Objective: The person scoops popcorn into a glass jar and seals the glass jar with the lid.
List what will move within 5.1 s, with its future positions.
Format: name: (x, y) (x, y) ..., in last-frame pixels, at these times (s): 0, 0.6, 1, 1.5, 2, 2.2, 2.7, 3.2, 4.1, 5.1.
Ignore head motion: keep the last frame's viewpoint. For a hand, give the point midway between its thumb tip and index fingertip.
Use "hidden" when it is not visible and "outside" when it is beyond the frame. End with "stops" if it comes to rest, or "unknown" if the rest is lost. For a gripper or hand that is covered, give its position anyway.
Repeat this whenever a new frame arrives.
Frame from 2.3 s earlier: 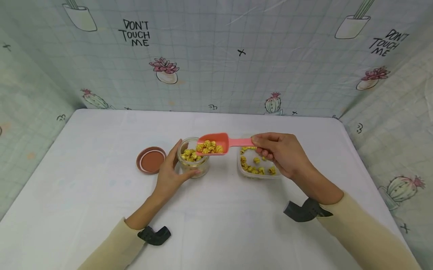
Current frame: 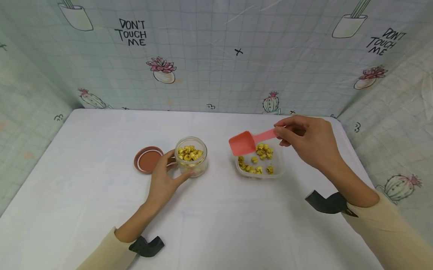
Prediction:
pink plastic scoop: (249, 142) (263, 143) (270, 143) (277, 139) (277, 138) (276, 142) (276, 156) (272, 162) (260, 165) (264, 160)
left hand: (184, 161) (196, 184) (227, 175) (239, 164) (242, 163) unknown
right hand: (275, 130) (287, 131) (293, 129) (297, 127) (290, 131) (287, 135) (292, 139) (294, 151) (284, 166) (287, 165)

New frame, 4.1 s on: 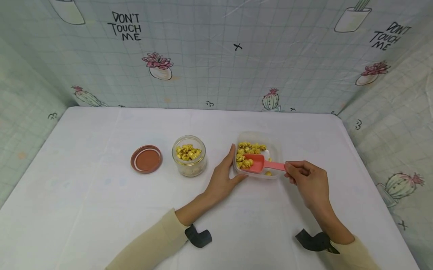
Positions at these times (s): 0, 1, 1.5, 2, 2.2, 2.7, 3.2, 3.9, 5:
pink plastic scoop: (260, 164) (264, 158) (267, 157) (268, 154) (268, 152) (263, 147) (252, 143) (235, 138) (219, 140)
right hand: (285, 165) (287, 164) (290, 163) (291, 161) (291, 159) (288, 153) (279, 148) (264, 140) (249, 132)

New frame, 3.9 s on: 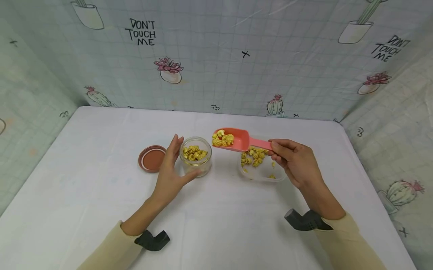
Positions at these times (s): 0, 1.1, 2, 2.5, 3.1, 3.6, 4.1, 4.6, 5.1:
pink plastic scoop: (241, 140) (226, 141) (220, 138) (224, 136) (257, 138) (269, 158) (264, 165) stops
left hand: (186, 154) (190, 156) (190, 157) (190, 157) (190, 157) (190, 157) (191, 157) (190, 156) (171, 153)
right hand: (269, 142) (255, 134) (241, 125) (247, 121) (289, 130) (296, 155) (290, 162) (295, 162) (273, 156)

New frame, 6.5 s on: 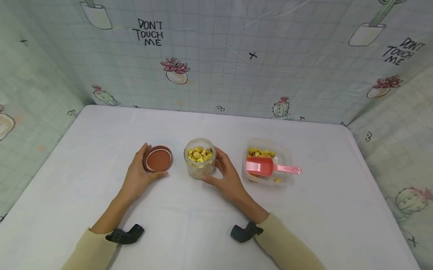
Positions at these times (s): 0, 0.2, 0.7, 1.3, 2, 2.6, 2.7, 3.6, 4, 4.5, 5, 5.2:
round reddish-brown jar lid: (158, 160) (158, 160) (160, 156) (165, 152) (169, 145) (188, 143) (191, 144) (200, 151) stops
left hand: (155, 158) (155, 159) (156, 156) (164, 151) (170, 143) (189, 142) (194, 144) (207, 153) (208, 155) (206, 157) (207, 160) (208, 156)

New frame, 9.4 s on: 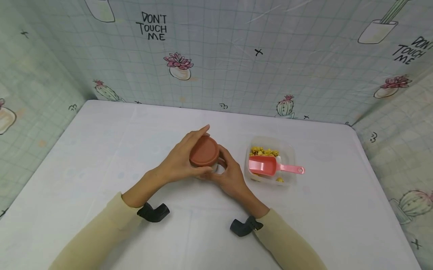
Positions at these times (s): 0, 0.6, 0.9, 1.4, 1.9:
left hand: (209, 149) (211, 153) (212, 157) (212, 160) (210, 161)

